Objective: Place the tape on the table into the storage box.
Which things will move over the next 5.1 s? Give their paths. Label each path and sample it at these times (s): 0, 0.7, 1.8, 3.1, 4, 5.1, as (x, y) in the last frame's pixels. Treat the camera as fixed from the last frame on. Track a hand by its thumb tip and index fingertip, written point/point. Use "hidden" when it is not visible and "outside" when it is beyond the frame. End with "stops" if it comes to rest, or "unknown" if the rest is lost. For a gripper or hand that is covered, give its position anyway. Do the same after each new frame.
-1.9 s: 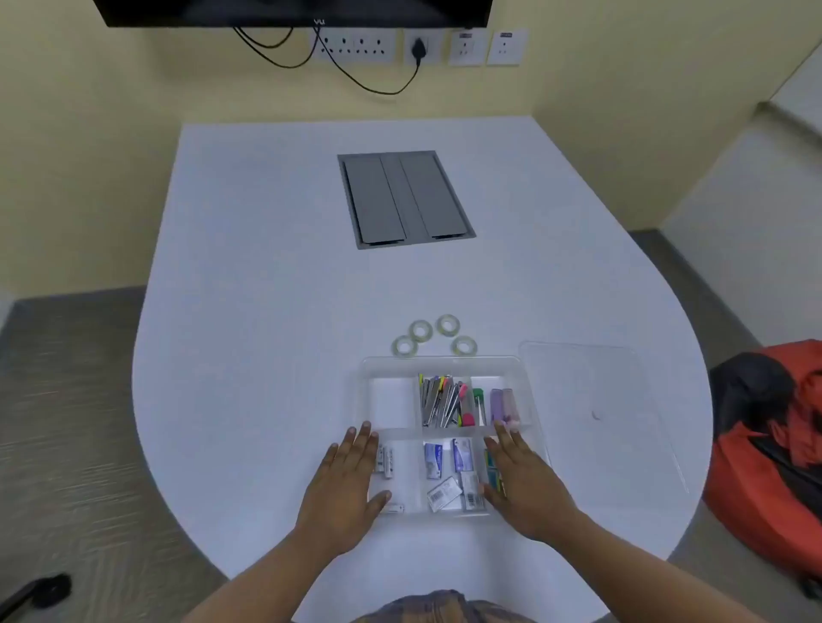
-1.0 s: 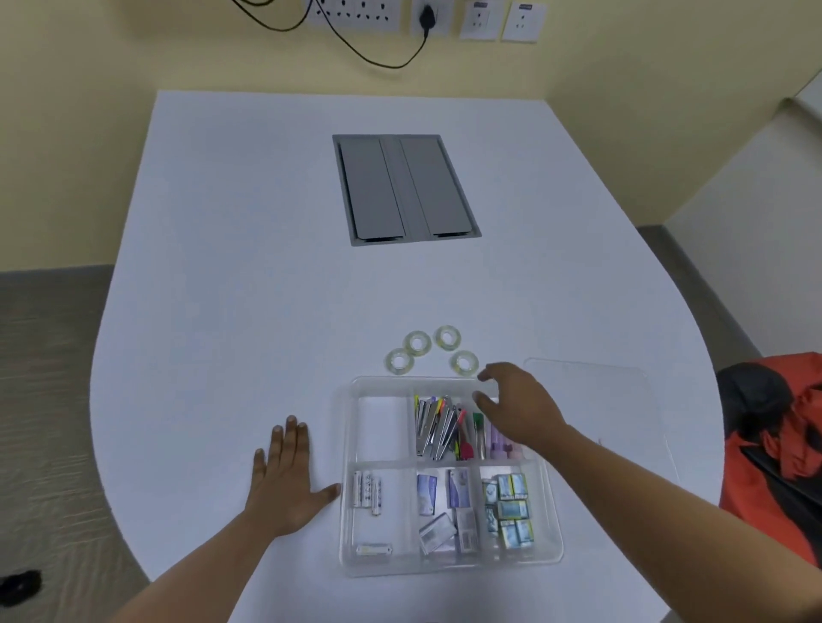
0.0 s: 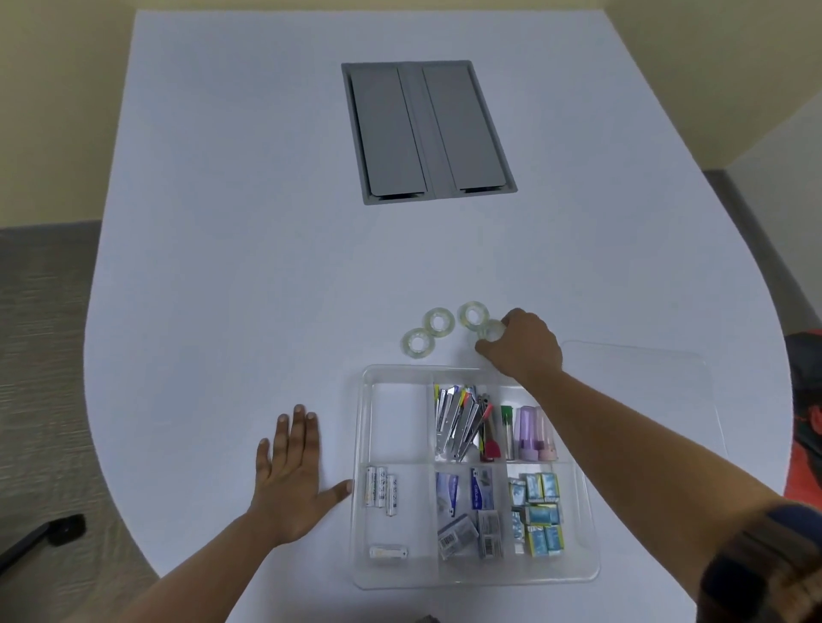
clear tape roll: (492, 333) (404, 428) (401, 445) stops
clear tape roll: (417, 343) (417, 343) (419, 341) hidden (405, 416) (405, 416)
clear tape roll: (474, 315) (474, 315) (474, 315) (474, 315) (474, 316) (390, 421)
left hand: (350, 479)/(303, 417) (350, 480)/(303, 416) (423, 337)/(405, 317) (405, 426)/(401, 406) (360, 405)/(337, 362) (357, 408)/(340, 360)
right hand: (479, 346)/(502, 334) (401, 443)/(399, 404) (449, 400)/(468, 352) (451, 399)/(467, 354) (476, 336)/(480, 307) (404, 433)/(398, 425)

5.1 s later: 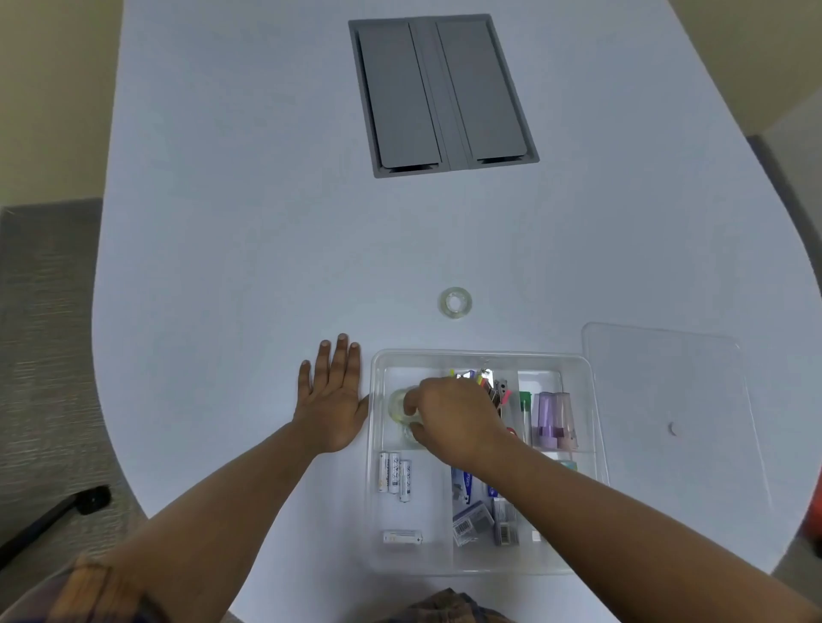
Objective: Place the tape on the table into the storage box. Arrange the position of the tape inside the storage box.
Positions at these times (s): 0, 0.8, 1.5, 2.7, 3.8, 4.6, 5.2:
clear tape roll: (403, 406) (394, 411) (394, 411) (390, 430) hidden hidden (424, 419)
clear tape roll: (455, 302) (455, 300) (430, 332) (420, 401) (432, 396) (429, 392) (426, 389)
left hand: (370, 392)/(352, 343) (369, 393)/(350, 345) (370, 392)/(353, 344) (390, 446)/(387, 415) (418, 397)/(429, 379) (425, 398)/(430, 373) (401, 425)/(402, 416)
right hand: (418, 419)/(412, 411) (455, 324)/(460, 285) (424, 358)/(445, 321) (457, 514)/(477, 441) (476, 518)/(481, 442) stops

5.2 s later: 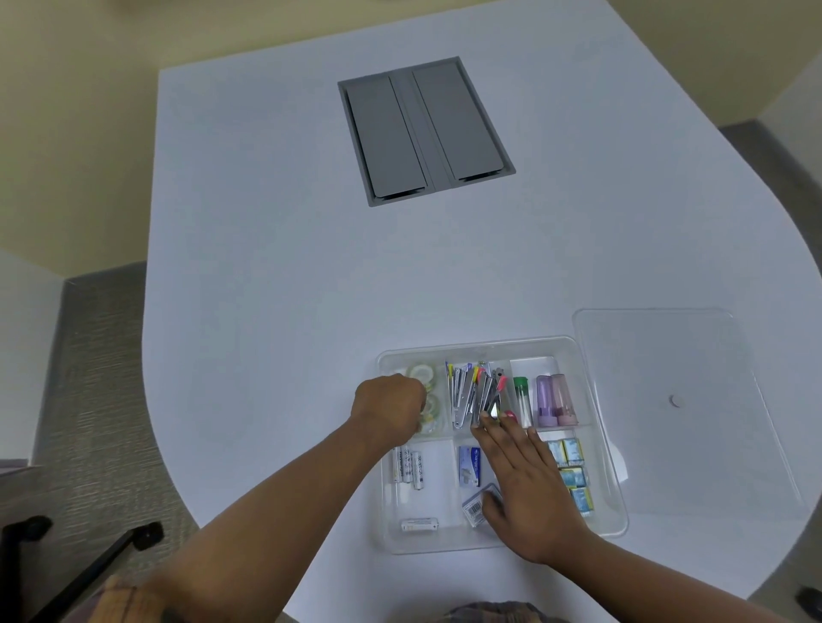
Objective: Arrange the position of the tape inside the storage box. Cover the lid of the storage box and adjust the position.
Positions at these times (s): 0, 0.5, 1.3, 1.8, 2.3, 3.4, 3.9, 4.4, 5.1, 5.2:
clear plastic lid: (676, 401) (676, 401) (676, 401) (676, 401) (676, 401) (686, 383) (717, 319) (588, 368) (496, 449) (495, 451)
left hand: (408, 416)/(409, 409) (410, 421)/(422, 417) (421, 416)/(409, 417) (412, 405)/(406, 404) (395, 408)/(387, 394) (425, 440)/(395, 389) (466, 404)/(442, 349) (425, 369)/(437, 347) (377, 407)/(391, 413) (382, 408)/(390, 419)
right hand: (486, 495)/(479, 424) (485, 493)/(478, 424) (487, 493)/(478, 424) (487, 492)/(477, 424) (490, 482)/(483, 421) (668, 494)/(658, 490) outside outside (618, 425)/(640, 386) (601, 435)/(616, 397)

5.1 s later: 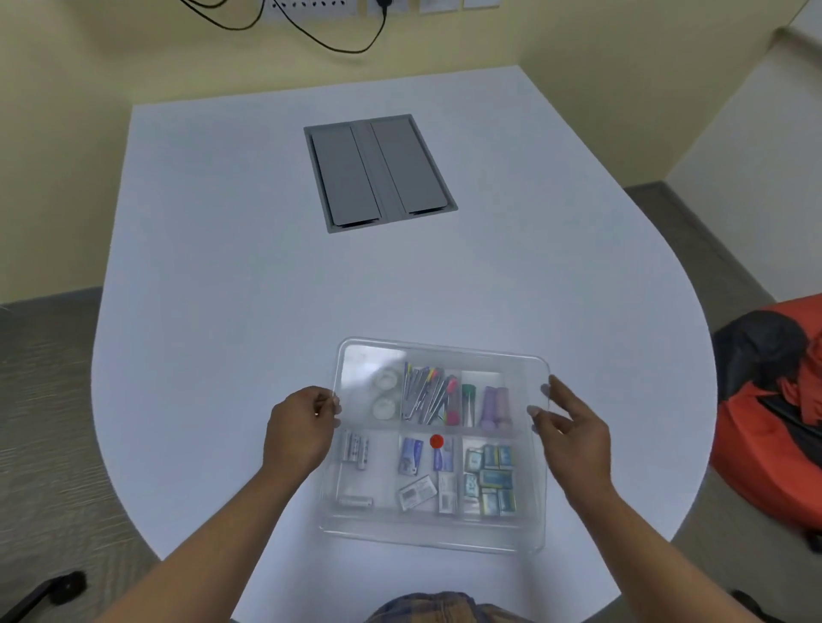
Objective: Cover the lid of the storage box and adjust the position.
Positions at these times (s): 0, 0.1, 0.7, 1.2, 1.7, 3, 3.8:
clear plastic lid: (437, 442) (436, 445) (432, 427) (432, 419) (431, 418) (430, 407) (427, 409)
clear compartment storage box: (435, 435) (435, 435) (435, 435) (435, 435) (431, 431) (432, 417) (430, 419)
left hand: (327, 400)/(339, 405) (332, 403)/(339, 412) (345, 401)/(332, 371) (370, 402)/(345, 362) (338, 357)/(335, 388) (345, 489)/(327, 407) (359, 445)/(336, 382)
right hand: (534, 409)/(550, 376) (522, 421)/(534, 389) (498, 419)/(519, 372) (489, 415)/(509, 373) (516, 361)/(514, 388) (509, 482)/(533, 429) (485, 449)/(535, 408)

